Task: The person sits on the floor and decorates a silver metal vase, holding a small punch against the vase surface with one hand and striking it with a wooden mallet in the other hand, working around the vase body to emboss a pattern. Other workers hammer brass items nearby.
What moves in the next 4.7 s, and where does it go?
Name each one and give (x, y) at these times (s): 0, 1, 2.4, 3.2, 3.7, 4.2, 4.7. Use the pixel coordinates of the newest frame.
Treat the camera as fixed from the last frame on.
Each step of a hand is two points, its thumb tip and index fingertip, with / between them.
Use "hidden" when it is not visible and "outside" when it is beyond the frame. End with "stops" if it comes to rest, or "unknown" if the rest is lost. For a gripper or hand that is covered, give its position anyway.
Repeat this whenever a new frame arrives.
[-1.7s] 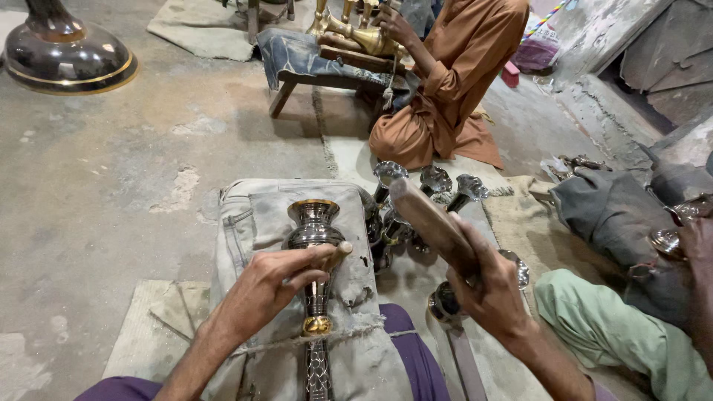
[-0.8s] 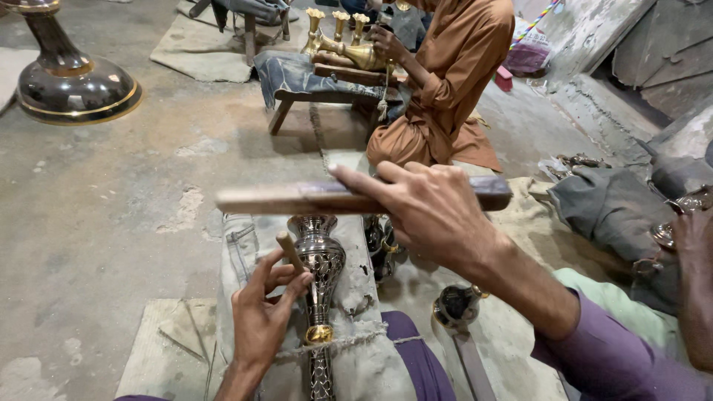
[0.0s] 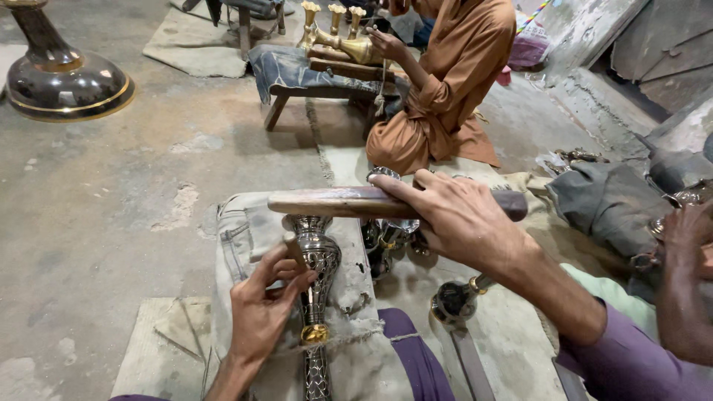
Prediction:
wooden mallet stick: (396, 204) (409, 225) (390, 198) (388, 202) (380, 181) (380, 195) (383, 183)
small metal punch: (297, 256) (319, 251) (300, 256) (295, 262) (303, 248) (298, 249) (306, 254)
left hand: (310, 275)/(296, 243) (318, 278)/(316, 244) (306, 280)/(293, 249) (308, 281)/(294, 250) (312, 274)/(298, 240) (308, 274)/(294, 242) (314, 278)/(301, 243)
right hand: (427, 222)/(376, 179) (425, 247)/(407, 200) (410, 196)/(356, 172) (419, 209)/(366, 175) (424, 226)/(389, 167) (417, 218)/(380, 169) (432, 221)/(400, 163)

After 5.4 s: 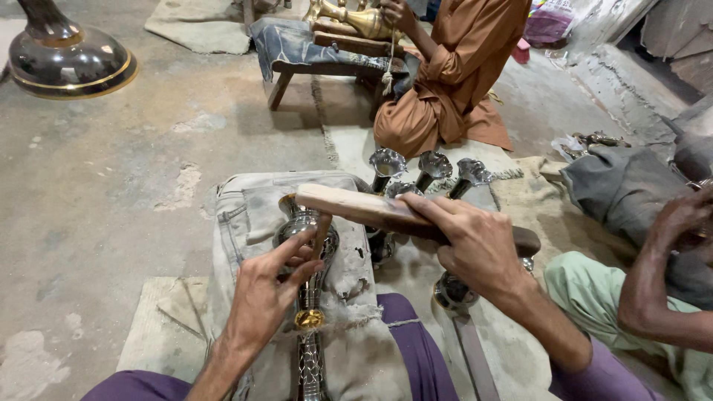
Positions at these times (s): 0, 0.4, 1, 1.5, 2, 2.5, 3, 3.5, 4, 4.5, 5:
wooden mallet stick: (412, 219) (412, 212) (423, 256) (382, 217) (377, 191) (337, 179) (383, 197) (378, 203) (384, 182) (403, 195) (412, 247)
small metal punch: (320, 238) (333, 246) (309, 247) (307, 243) (298, 241) (287, 247) (291, 242) (301, 246) (305, 246) (322, 243) (350, 261)
left hand: (317, 267)/(316, 231) (322, 271)/(328, 233) (308, 270)/(312, 233) (311, 269)/(302, 229) (307, 267)/(293, 234) (303, 272)/(281, 238) (305, 266)/(288, 233) (311, 271)/(295, 235) (311, 271)/(303, 236) (313, 271)/(318, 236) (333, 282)/(351, 249)
right hand: (415, 239)/(404, 193) (425, 255)/(421, 220) (422, 294)/(423, 264) (394, 272)/(396, 223) (415, 225)/(381, 171) (393, 213)/(355, 168) (410, 214)/(376, 170) (414, 212)/(367, 168) (427, 233)/(403, 172) (429, 248)/(414, 192) (418, 298)/(422, 266)

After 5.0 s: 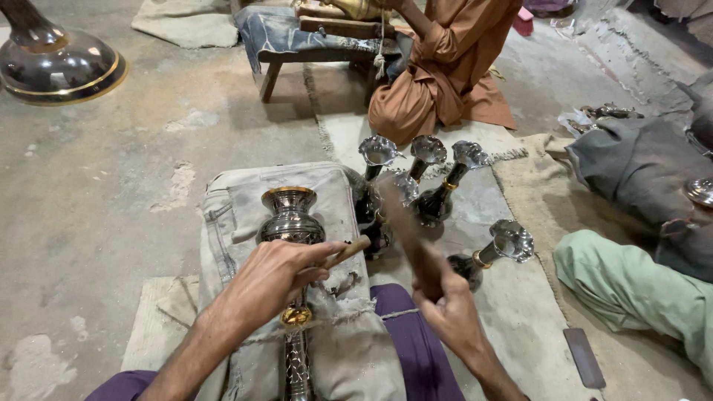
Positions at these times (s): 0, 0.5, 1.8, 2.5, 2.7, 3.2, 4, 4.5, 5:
wooden mallet stick: (410, 236) (414, 295) (427, 287) (337, 170) (316, 179) (334, 182) (325, 182) (338, 173) (385, 220)
small metal punch: (343, 254) (265, 249) (267, 250) (277, 248) (274, 250) (270, 250) (272, 250) (287, 239) (325, 245)
left hand: (326, 276)/(344, 241) (267, 276)/(259, 239) (286, 272)/(265, 241) (292, 271)/(274, 239) (292, 271)/(269, 240) (290, 271)/(265, 243) (292, 269)/(263, 239) (296, 264)/(280, 232) (313, 270)/(322, 235)
right hand: (418, 287)/(421, 254) (399, 334)/(411, 306) (368, 341)/(385, 324) (395, 199)/(349, 144) (379, 195)/(328, 157) (393, 200)/(343, 157) (378, 191)/(322, 155) (398, 210)/(357, 161) (413, 259)/(408, 204)

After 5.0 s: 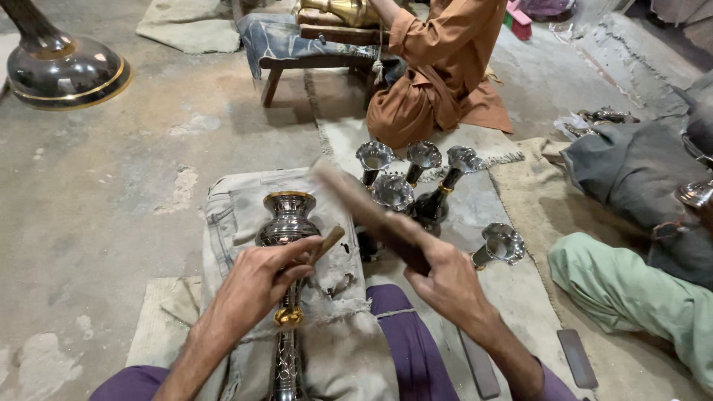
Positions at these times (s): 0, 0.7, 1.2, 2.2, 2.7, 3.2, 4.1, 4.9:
wooden mallet stick: (381, 223) (381, 239) (369, 206) (372, 207) (355, 212) (376, 221) (373, 214) (396, 246)
small metal punch: (323, 247) (288, 241) (281, 243) (255, 260) (265, 263) (278, 259) (300, 250) (318, 242)
left hand: (311, 271)/(320, 238) (293, 266)/(284, 230) (290, 266)/(276, 233) (275, 271)/(249, 250) (285, 276)/(255, 252) (292, 274)/(273, 249) (301, 273)/(296, 237) (308, 270)/(309, 232)
right hand: (408, 261)/(403, 207) (418, 274)/(400, 224) (396, 222)/(370, 180) (394, 208)/(352, 177) (360, 212)/(318, 175) (399, 222)/(359, 187) (416, 239)/(394, 193) (428, 275)/(414, 221)

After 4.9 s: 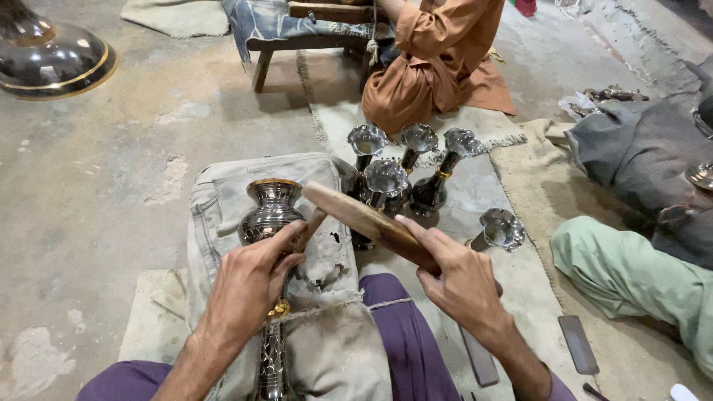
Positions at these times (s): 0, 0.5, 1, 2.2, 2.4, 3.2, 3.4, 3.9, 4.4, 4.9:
wooden mallet stick: (390, 234) (396, 262) (361, 340) (424, 292) (408, 242) (423, 236) (407, 232) (416, 209) (386, 217) (350, 190)
small metal punch: (309, 232) (333, 244) (255, 263) (290, 222) (324, 238) (328, 245) (332, 244) (320, 233) (276, 231) (270, 232)
left hand: (299, 260)/(299, 221) (310, 261)/(331, 233) (268, 291)/(254, 257) (292, 253)/(289, 212) (310, 259)/(324, 229) (309, 262)/(329, 235) (309, 263)/(331, 233) (307, 255)/(312, 224) (292, 248)/(269, 215) (287, 248)/(263, 219)
right hand: (423, 264)/(408, 208) (412, 310)/(418, 257) (376, 366)/(374, 343) (359, 340)/(379, 323) (386, 309)/(400, 287) (426, 282)/(440, 245) (423, 277)/(432, 241) (437, 262)/(444, 214) (431, 252)/(402, 194) (385, 211)/(340, 153)

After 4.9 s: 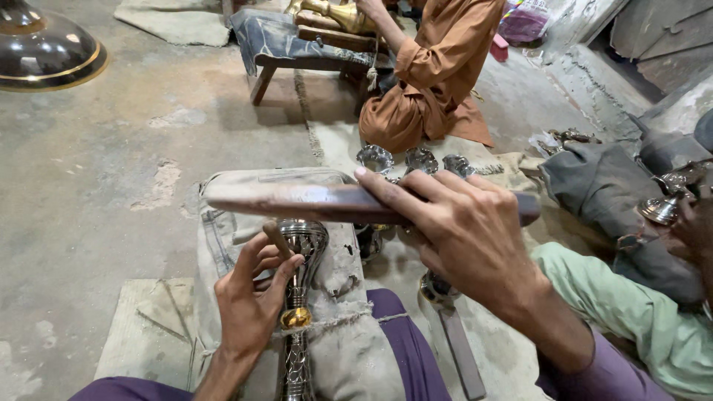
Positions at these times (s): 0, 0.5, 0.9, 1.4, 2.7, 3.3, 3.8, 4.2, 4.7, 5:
wooden mallet stick: (373, 204) (378, 198) (393, 234) (432, 259) (370, 188) (352, 193) (375, 200) (323, 184) (351, 193) (385, 217)
small metal punch: (280, 243) (301, 235) (332, 244) (344, 264) (281, 243) (271, 250) (271, 252) (266, 255) (275, 248) (287, 242)
left hand: (295, 259)/(273, 230) (305, 262)/(299, 230) (318, 269)/(324, 235) (312, 284)/(348, 251) (291, 271)/(277, 237) (288, 274)/(269, 242) (288, 271)/(267, 239) (284, 274)/(262, 242) (289, 270)/(267, 236) (292, 269)/(280, 233)
right hand: (403, 226)/(368, 169) (407, 234)/(394, 172) (434, 277)/(427, 220) (421, 296)/(435, 262) (419, 233)/(396, 172) (376, 205)/(329, 167) (402, 224)/(365, 172) (385, 216)/(350, 164) (395, 213)/(357, 173) (415, 228)/(385, 185)

